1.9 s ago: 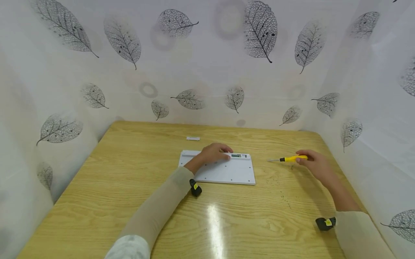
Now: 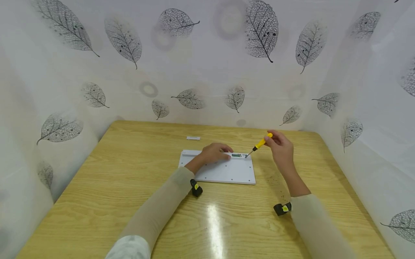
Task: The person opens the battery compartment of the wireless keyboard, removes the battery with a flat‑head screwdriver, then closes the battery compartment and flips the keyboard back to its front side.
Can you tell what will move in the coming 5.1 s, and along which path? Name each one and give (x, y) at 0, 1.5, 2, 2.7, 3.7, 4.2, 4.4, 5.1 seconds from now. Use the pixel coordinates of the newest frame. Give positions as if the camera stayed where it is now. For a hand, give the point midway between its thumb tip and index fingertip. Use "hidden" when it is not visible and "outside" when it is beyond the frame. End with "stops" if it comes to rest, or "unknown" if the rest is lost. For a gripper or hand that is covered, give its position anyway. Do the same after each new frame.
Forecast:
yellow-handled screwdriver: (259, 145) (251, 143) (250, 142) (250, 142) (244, 142) stops
right hand: (266, 134) (255, 131) (253, 131) (253, 130) (243, 132) (241, 132) (243, 131) (240, 134)

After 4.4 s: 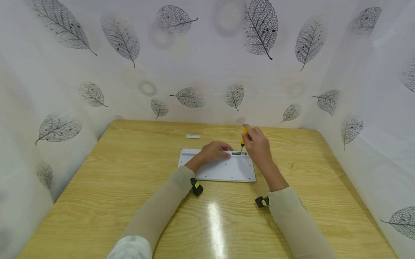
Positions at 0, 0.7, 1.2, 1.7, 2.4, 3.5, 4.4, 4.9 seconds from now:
yellow-handled screwdriver: (243, 140) (242, 140) (247, 140) (245, 141) (243, 141) (259, 147) stops
right hand: (242, 130) (239, 132) (247, 130) (245, 133) (242, 133) (268, 140) (270, 145) (270, 145)

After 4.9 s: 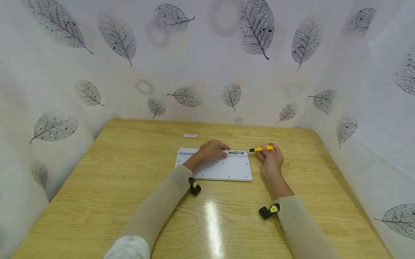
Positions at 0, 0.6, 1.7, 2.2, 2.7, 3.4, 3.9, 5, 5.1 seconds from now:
yellow-handled screwdriver: (257, 150) (257, 149) (260, 150) (260, 155) (259, 159) (286, 158) (289, 162) stops
right hand: (266, 145) (267, 144) (268, 145) (265, 155) (262, 160) (287, 159) (290, 163) (285, 154) (277, 152)

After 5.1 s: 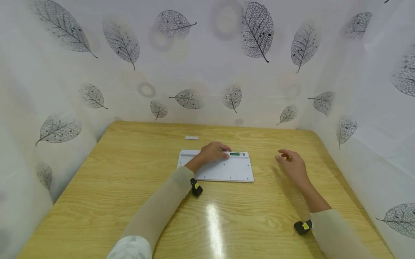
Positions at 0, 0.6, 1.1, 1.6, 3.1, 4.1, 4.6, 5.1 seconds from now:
green battery: (235, 154) (235, 154) (235, 154) (235, 154) (234, 150) (217, 142) (203, 139) (192, 141)
left hand: (231, 153) (230, 153) (231, 153) (233, 153) (238, 151) (220, 143) (207, 141) (195, 142)
right hand: (278, 153) (247, 151) (243, 153) stops

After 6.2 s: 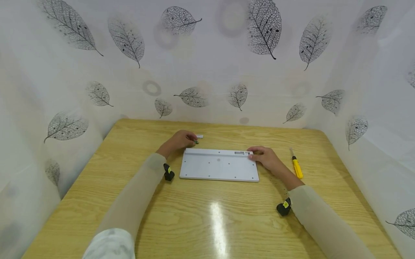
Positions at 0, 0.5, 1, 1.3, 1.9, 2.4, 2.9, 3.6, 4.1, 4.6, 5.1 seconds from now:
small white battery cover: (199, 136) (199, 136) (199, 136) (198, 136) (198, 136) (208, 136) (224, 144) (241, 150) (243, 152) stops
left hand: (196, 142) (195, 135) (196, 136) (196, 136) (197, 135) (207, 136) (222, 143) (240, 149) (243, 151) stops

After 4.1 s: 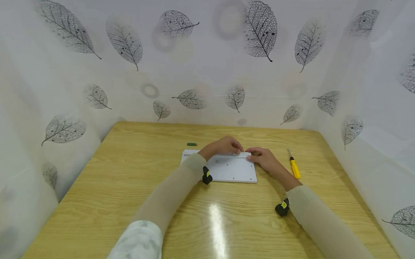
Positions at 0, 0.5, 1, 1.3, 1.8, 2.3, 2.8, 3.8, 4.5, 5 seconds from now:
left hand: (241, 152) (241, 153) (241, 152) (241, 153) (241, 153) (241, 153) (241, 153) (250, 155) (252, 156) (253, 153)
right hand: (246, 154) (246, 154) (247, 154) (246, 154) (246, 154) (246, 154) (247, 155) (254, 164) (254, 171) (256, 172)

